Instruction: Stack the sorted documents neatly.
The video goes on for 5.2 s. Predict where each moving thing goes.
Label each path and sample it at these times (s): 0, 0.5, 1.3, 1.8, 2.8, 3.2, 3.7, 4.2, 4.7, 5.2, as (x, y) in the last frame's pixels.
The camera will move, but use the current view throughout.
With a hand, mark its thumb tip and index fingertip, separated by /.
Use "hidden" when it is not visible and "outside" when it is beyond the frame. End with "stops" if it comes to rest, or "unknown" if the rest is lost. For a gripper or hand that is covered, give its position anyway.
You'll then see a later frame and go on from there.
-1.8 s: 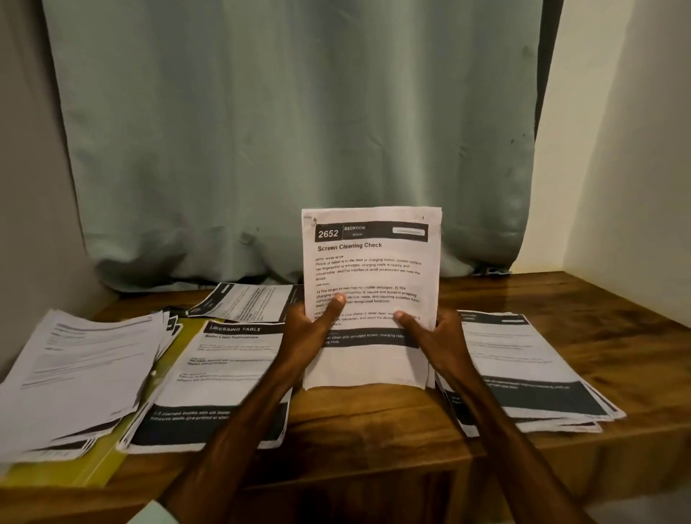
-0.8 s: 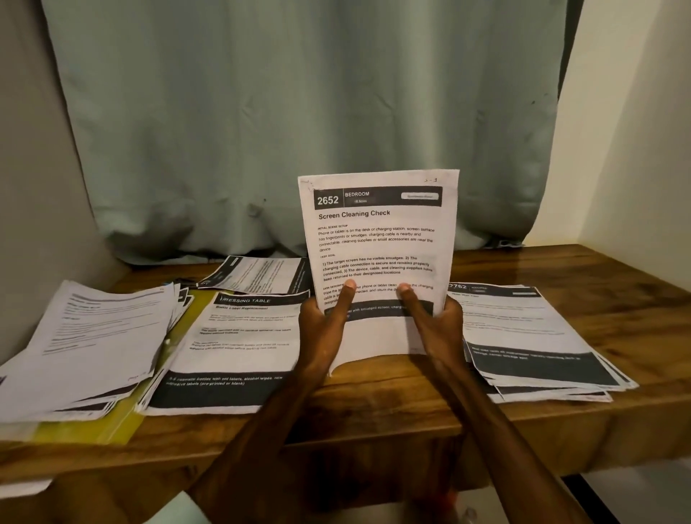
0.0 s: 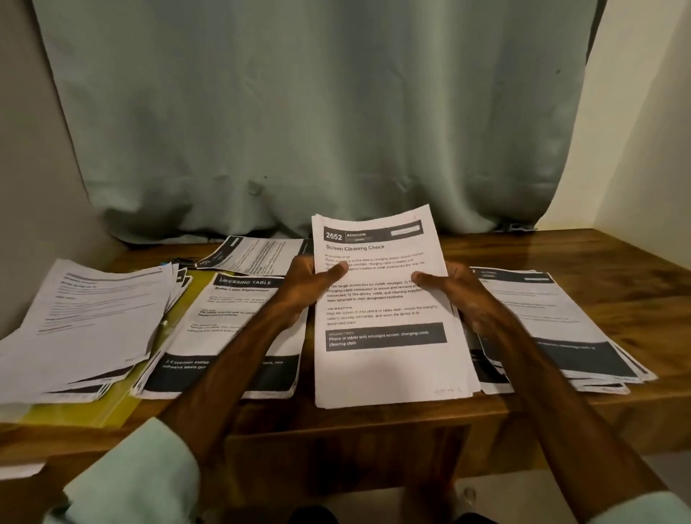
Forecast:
paper stack topped by 2652 Screen Cleaning Check: (389, 308) (391, 299) (390, 301) (374, 300) (366, 301) (368, 308) (367, 317) (362, 320) (369, 317) (373, 321)
left hand: (346, 266)/(344, 260) (346, 262)/(341, 258) (328, 255)/(336, 247) (316, 253)/(315, 249) (313, 254)/(312, 247) (321, 260)/(323, 256) (323, 268)/(327, 266) (337, 278)/(342, 278) stops
right hand: (414, 275)/(410, 267) (420, 266)/(418, 260) (434, 257)/(426, 254) (436, 257)/(435, 252) (445, 255)/(443, 254) (440, 263)/(444, 257) (439, 263)/(440, 257) (441, 250)/(448, 248) (434, 258)/(432, 256) (462, 251)/(444, 251)

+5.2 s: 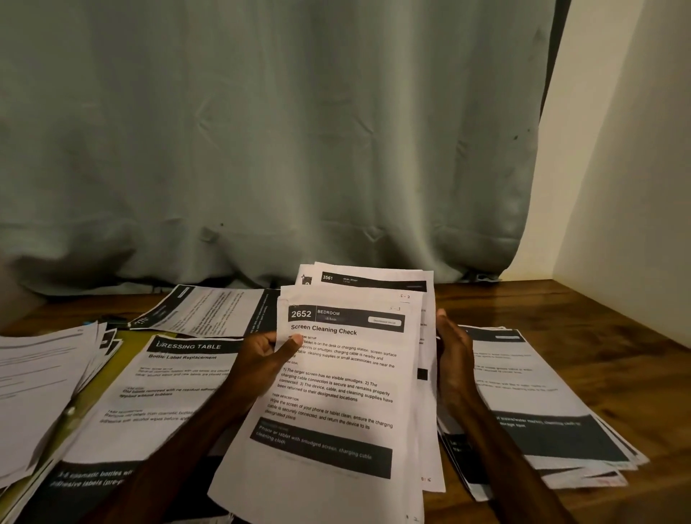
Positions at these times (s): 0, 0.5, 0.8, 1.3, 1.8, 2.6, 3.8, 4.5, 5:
paper stack topped by 2652 Screen Cleaning Check: (339, 398) (336, 397) (337, 396) (337, 391) (337, 392) (336, 393) (327, 390) (316, 374) (330, 377)
printed sheet numbered 2945: hidden hidden hidden hidden hidden hidden (474, 261) (405, 359) (406, 365)
left hand: (298, 343)/(300, 340) (298, 344)/(300, 341) (297, 345)/(300, 344) (293, 345)/(295, 346) (294, 345)/(295, 346) (293, 345)/(295, 345) (294, 331)/(297, 326) (285, 323)/(293, 319) (287, 328)/(292, 324)
right hand: (437, 315)/(417, 314) (425, 322)/(424, 313) (425, 320)/(432, 310) (432, 315)/(442, 305) (436, 316)/(450, 304) (416, 329)/(413, 330) (534, 239)/(531, 245) (397, 304)/(414, 297) (400, 307)/(406, 299)

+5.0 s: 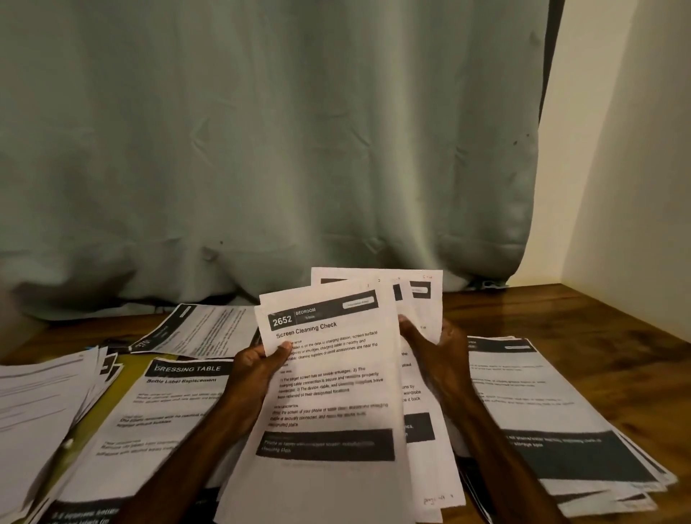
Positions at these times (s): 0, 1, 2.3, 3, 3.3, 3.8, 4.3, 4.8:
paper stack topped by 2652 Screen Cleaning Check: (335, 398) (340, 387) (341, 388) (345, 389) (344, 387) (342, 381) (340, 379) (339, 388)
right hand: (404, 322)/(410, 313) (428, 320)/(415, 316) (428, 322)/(435, 298) (414, 319)/(412, 319) (408, 321)/(398, 322) (409, 326)/(417, 319) (406, 326)/(409, 313) (397, 335)/(404, 312)

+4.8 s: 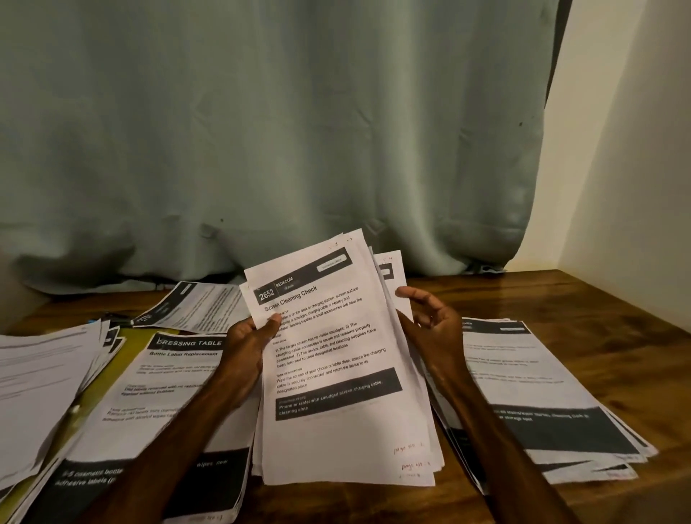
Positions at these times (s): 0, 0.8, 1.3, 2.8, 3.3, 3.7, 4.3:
paper stack topped by 2652 Screen Cleaning Check: (337, 362) (332, 359) (330, 360) (317, 343) (327, 344) (330, 348) (338, 358)
left hand: (279, 321)/(283, 316) (275, 320)/(279, 314) (277, 318)/(275, 307) (258, 313)/(260, 307) (262, 313)/(266, 306) (263, 313)/(267, 307) (280, 314)/(281, 302)
right hand: (395, 312)/(403, 290) (389, 316)/(386, 305) (392, 303)/(383, 316) (385, 357)/(396, 346) (403, 311)/(404, 306) (407, 307)/(408, 304) (389, 306)/(384, 309)

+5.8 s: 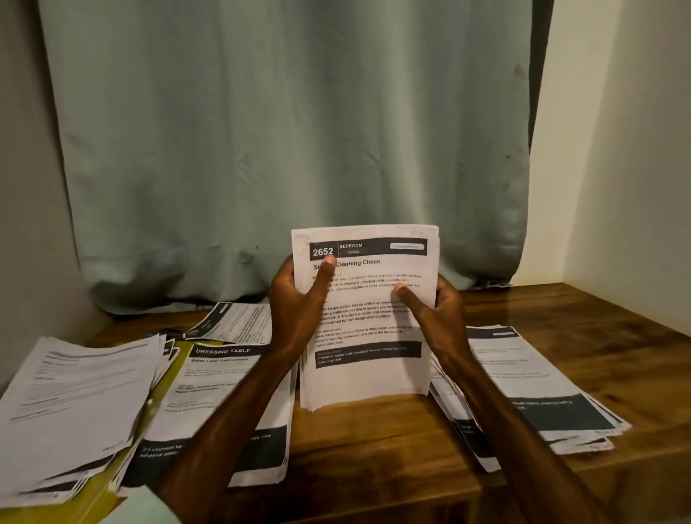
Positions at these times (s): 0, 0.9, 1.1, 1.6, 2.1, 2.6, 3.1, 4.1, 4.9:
paper stack topped by 2652 Screen Cleaning Check: (365, 316) (369, 319) (368, 316) (366, 311) (368, 316) (366, 322) (380, 351) (366, 393) (359, 401)
paper stack topped by 2762 Wipe Wall Tiles: (520, 389) (520, 389) (520, 389) (520, 389) (520, 389) (514, 379) (532, 365) (527, 369) (527, 369)
left hand: (330, 260)/(323, 257) (319, 213)/(326, 226) (319, 213)/(325, 227) (342, 309)/(335, 303) (339, 327)/(334, 323) (338, 327)/(334, 322) (356, 354)/(346, 345) (332, 402)/(327, 391) (325, 402)/(320, 392)
right hand: (399, 287)/(410, 275) (426, 219)/(412, 236) (411, 230)/(411, 230) (394, 324)/(399, 315) (397, 341)/(405, 328) (446, 392)/(445, 377) (446, 353)/(451, 352) (392, 393)/(407, 376) (385, 405)/(402, 387)

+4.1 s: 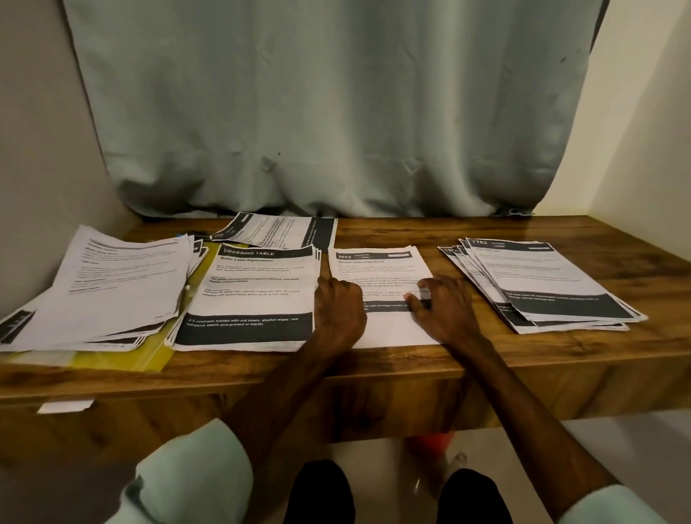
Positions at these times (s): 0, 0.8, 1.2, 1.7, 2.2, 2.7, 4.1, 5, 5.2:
paper stack topped by 2762 Wipe Wall Tiles: (534, 284) (534, 284) (534, 284) (534, 284) (534, 284) (536, 288) (510, 242) (522, 219) (537, 206)
left hand: (352, 299)/(347, 291) (346, 298)/(341, 290) (349, 300)/(349, 292) (432, 296)/(426, 280) (475, 279)/(470, 270) (495, 266)/(463, 243) (471, 242)/(463, 232) (492, 209)/(488, 206) (500, 204)/(497, 201)
right hand: (407, 296)/(422, 284) (401, 304)/(417, 293) (402, 305)/(417, 291) (441, 292)/(429, 282) (531, 253)/(524, 248) (539, 263)/(544, 267) (546, 231)/(565, 230) (567, 215)/(576, 205) (583, 212)/(595, 202)

